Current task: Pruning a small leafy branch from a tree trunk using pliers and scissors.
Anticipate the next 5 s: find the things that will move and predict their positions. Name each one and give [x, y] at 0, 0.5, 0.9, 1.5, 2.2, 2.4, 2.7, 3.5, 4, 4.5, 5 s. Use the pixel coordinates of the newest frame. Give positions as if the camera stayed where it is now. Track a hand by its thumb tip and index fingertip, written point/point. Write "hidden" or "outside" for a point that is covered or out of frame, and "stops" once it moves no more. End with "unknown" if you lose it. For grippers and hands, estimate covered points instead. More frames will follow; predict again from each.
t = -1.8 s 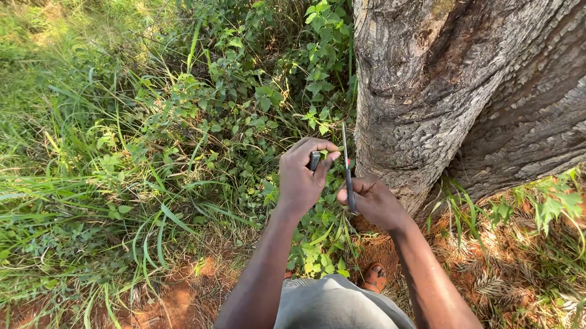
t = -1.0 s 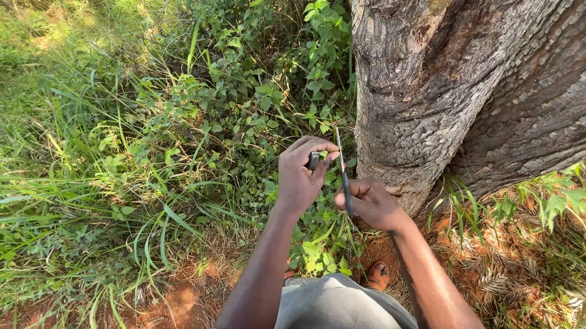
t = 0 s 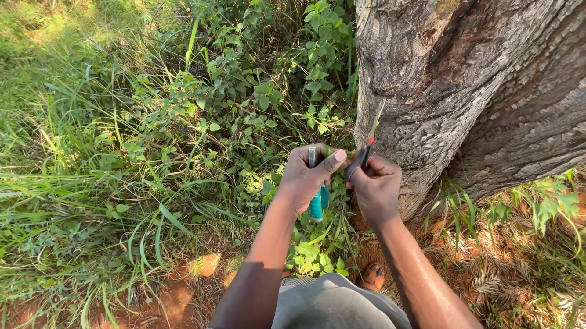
black and red scissors: [366, 150] [364, 154] [370, 154] [364, 157] [366, 165] [342, 180] [344, 179] [341, 180] [344, 174] [338, 181] [338, 179]
teal-handled pliers: [316, 186] [319, 186] [315, 183] [311, 183] [307, 181] [309, 180] [306, 176] [310, 177] stops
small green leaf: [344, 160] [339, 154] [350, 153] [345, 159] [332, 150] [334, 148] [341, 154] [340, 151] [333, 147] [334, 149] [337, 150]
left hand: [342, 156]/[341, 165] [338, 152]/[339, 154] [344, 155]/[345, 158] [340, 158]/[345, 157] [329, 153]/[332, 148] [330, 150]/[330, 144] [336, 157]/[333, 152] [337, 153]/[335, 150] [332, 150]/[329, 147] [332, 152]/[329, 148] [334, 153]/[333, 150]
right hand: [350, 168]/[348, 161] [347, 165]/[347, 160] [349, 164]/[348, 158] [350, 168]/[349, 156] [352, 180]/[347, 184] [330, 205]/[339, 203] [332, 203]/[341, 205] [330, 204]/[337, 207] [332, 198]/[334, 208] [326, 206]/[339, 215] [327, 202]/[338, 207]

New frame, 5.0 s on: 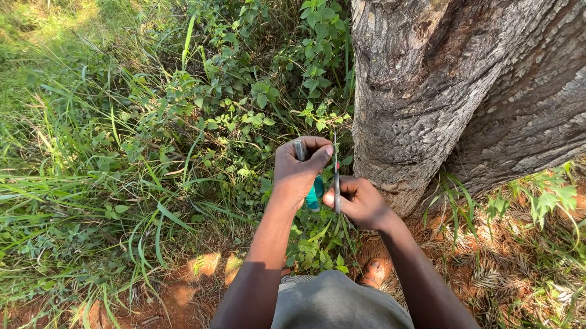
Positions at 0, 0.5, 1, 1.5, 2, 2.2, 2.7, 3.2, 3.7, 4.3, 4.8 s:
black and red scissors: [336, 175] [339, 170] [340, 177] [346, 173] [340, 178] [341, 176] [348, 176] [343, 174] [354, 172] [344, 177] [349, 172]
left hand: [331, 150]/[330, 147] [330, 149]/[327, 142] [335, 154]/[333, 147] [330, 149]/[327, 144] [334, 155]/[334, 150] [334, 154]/[334, 148] [328, 148]/[307, 146] [336, 152]/[316, 151] [333, 147]/[310, 149] [337, 155]/[324, 151] [335, 152]/[318, 149]
right hand: [325, 199]/[337, 204] [328, 195]/[328, 204] [329, 201]/[336, 204] [334, 200]/[343, 208] [331, 204]/[338, 204] [330, 204]/[338, 204] [336, 200]/[338, 205] [332, 200]/[340, 200] [341, 194]/[342, 204] [333, 203]/[340, 205] [334, 204]/[345, 211]

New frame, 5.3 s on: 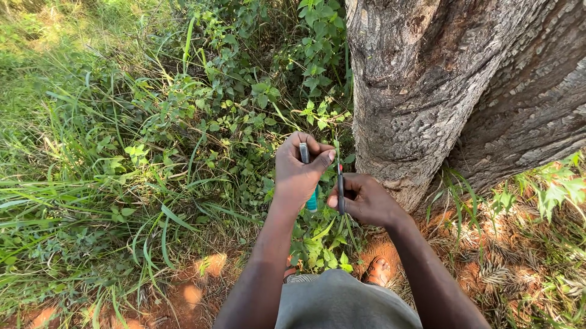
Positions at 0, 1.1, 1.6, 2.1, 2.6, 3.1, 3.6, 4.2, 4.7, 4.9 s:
black and red scissors: [341, 176] [340, 173] [347, 173] [339, 174] [341, 174] [338, 171] [338, 174] [347, 186] [324, 175] [303, 168]
teal-handled pliers: [309, 179] [309, 178] [307, 180] [311, 181] [310, 179] [311, 179] [311, 180] [271, 163] [276, 192] [286, 172]
left hand: [332, 153]/[317, 149] [332, 152]/[318, 149] [324, 149]/[312, 147] [329, 149]/[315, 147] [325, 147]/[311, 147] [327, 146]/[313, 145] [327, 147]/[313, 145] [267, 119]/[271, 116] [289, 157]/[289, 150] [308, 168]/[306, 156]
right hand: [329, 204]/[335, 201] [331, 202]/[338, 203] [337, 193]/[338, 201] [330, 202]/[336, 201] [331, 199]/[334, 202] [330, 197]/[343, 208] [328, 202]/[334, 203] [337, 196]/[347, 202] [314, 190]/[316, 206] [299, 194]/[310, 205]

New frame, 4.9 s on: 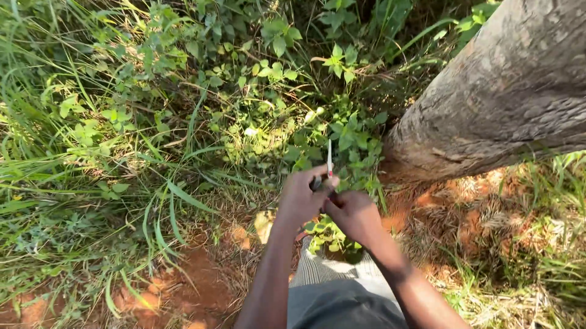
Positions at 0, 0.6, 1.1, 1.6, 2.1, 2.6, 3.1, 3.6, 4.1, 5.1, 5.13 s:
black and red scissors: [330, 175] [283, 166] [285, 166] [268, 136] [304, 130] [336, 146] [310, 140] [316, 151] [323, 161] [324, 166] [326, 166]
teal-handled pliers: [314, 186] [293, 199] [305, 208] [335, 170] [325, 146] [359, 155] [350, 153] [366, 155] [368, 171] [378, 177] [377, 175]
leafy plant sprig: hidden hidden hidden hidden [300, 101] [300, 101] [276, 100] [287, 114] [303, 126] [305, 131] [305, 131]
left hand: [342, 180]/[336, 164] [280, 159]/[279, 151] [282, 155]/[284, 155] [278, 133]/[283, 133] [314, 136]/[301, 140] [339, 153]/[335, 158] [314, 144]/[311, 146] [322, 155]/[322, 159] [331, 166]/[331, 169] [331, 171]/[330, 174] [331, 171]/[331, 174]
right hand: [325, 203]/[338, 212] [308, 203]/[313, 195] [295, 227]/[308, 226] [329, 185]/[326, 185] [318, 162]/[316, 163] [355, 159]/[354, 163] [349, 152]/[347, 155] [365, 151]/[362, 153] [366, 172]/[364, 175] [369, 174]/[372, 183] [369, 173]/[372, 181]

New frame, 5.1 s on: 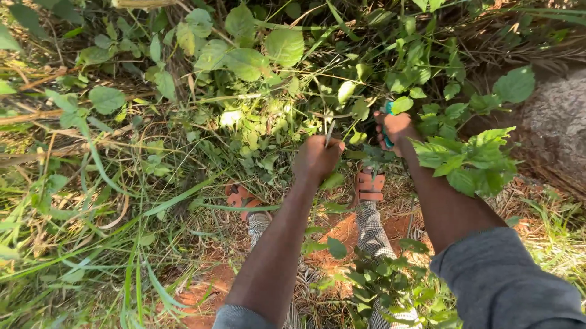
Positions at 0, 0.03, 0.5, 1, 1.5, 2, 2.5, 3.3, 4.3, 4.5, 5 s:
black and red scissors: [329, 137] [330, 136] [324, 153] [309, 235] outside outside outside outside outside hidden hidden
teal-handled pliers: [386, 119] [387, 118] [390, 134] [479, 235] outside outside outside [453, 273] hidden outside outside
leafy plant sprig: [346, 135] [347, 135] [358, 152] outside hidden hidden hidden hidden hidden hidden hidden
left hand: [343, 146]/[340, 148] [344, 146]/[342, 148] [341, 161]/[339, 160] [336, 236]/[334, 225] outside/[332, 325] outside outside outside unknown
right hand: [372, 115]/[379, 128] [374, 115]/[381, 128] [379, 131]/[375, 140] [458, 247]/[447, 232] outside outside outside [494, 278]/[435, 261] unknown

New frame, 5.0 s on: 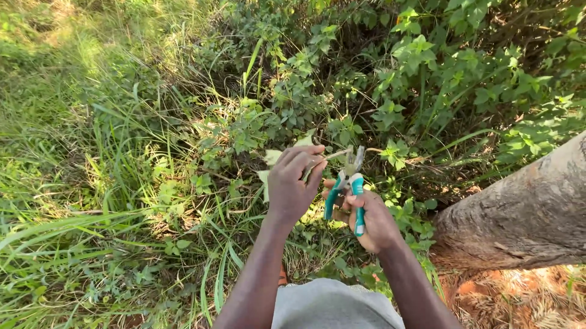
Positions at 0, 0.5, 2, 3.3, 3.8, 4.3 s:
leafy plant sprig: [298, 160] [297, 118] [296, 103] [297, 119] [296, 116] [293, 115]
left hand: [323, 163]/[318, 160] [328, 162]/[325, 163] [334, 166]/[334, 166] [331, 170]/[330, 168] [326, 165]/[326, 165] [326, 167]/[325, 166]
right hand: [349, 198]/[344, 201] [352, 195]/[340, 191] [334, 194]/[335, 192] [343, 210]/[334, 184] [343, 207]/[331, 187] [338, 207]/[332, 193]

